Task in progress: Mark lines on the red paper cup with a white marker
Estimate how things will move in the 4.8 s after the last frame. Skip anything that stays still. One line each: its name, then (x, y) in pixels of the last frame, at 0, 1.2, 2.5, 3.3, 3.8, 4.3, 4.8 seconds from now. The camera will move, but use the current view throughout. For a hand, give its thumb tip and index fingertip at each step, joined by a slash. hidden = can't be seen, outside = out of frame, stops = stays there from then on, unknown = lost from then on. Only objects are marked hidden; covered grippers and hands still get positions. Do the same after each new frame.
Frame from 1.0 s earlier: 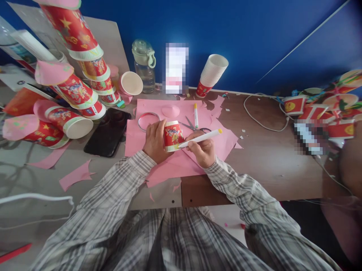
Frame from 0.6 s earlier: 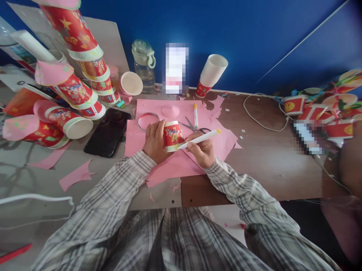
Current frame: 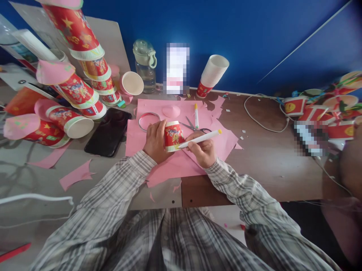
white marker with yellow end: (200, 139) (200, 137) (195, 144) (192, 148) (191, 149) (205, 140) (204, 135)
left hand: (179, 143)/(165, 120) (179, 144)/(166, 120) (177, 142)/(161, 117) (184, 150)/(163, 116) (185, 149)/(165, 117) stops
right hand: (190, 141)/(187, 142) (190, 140)/(187, 144) (186, 144)/(186, 129) (188, 144)/(185, 137) (186, 145)/(183, 138) (198, 139)/(192, 130) (200, 134)/(190, 132)

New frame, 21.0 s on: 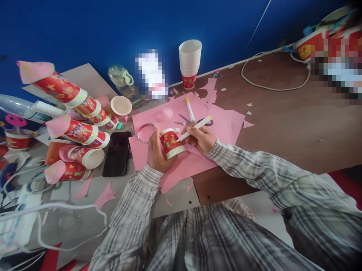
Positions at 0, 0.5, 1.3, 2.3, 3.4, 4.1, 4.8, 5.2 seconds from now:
right hand: (187, 128)/(184, 133) (188, 127)/(185, 132) (188, 128)/(185, 133) (184, 135)/(182, 138) unknown

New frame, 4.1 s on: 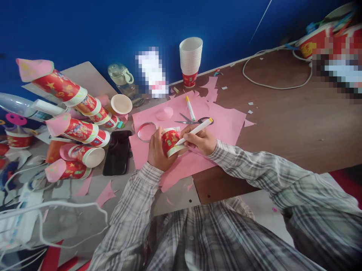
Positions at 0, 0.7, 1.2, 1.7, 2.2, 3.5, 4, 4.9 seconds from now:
white marker with yellow end: (195, 132) (195, 131) (195, 131) (195, 131) (197, 127) (194, 129) (196, 127) (200, 122)

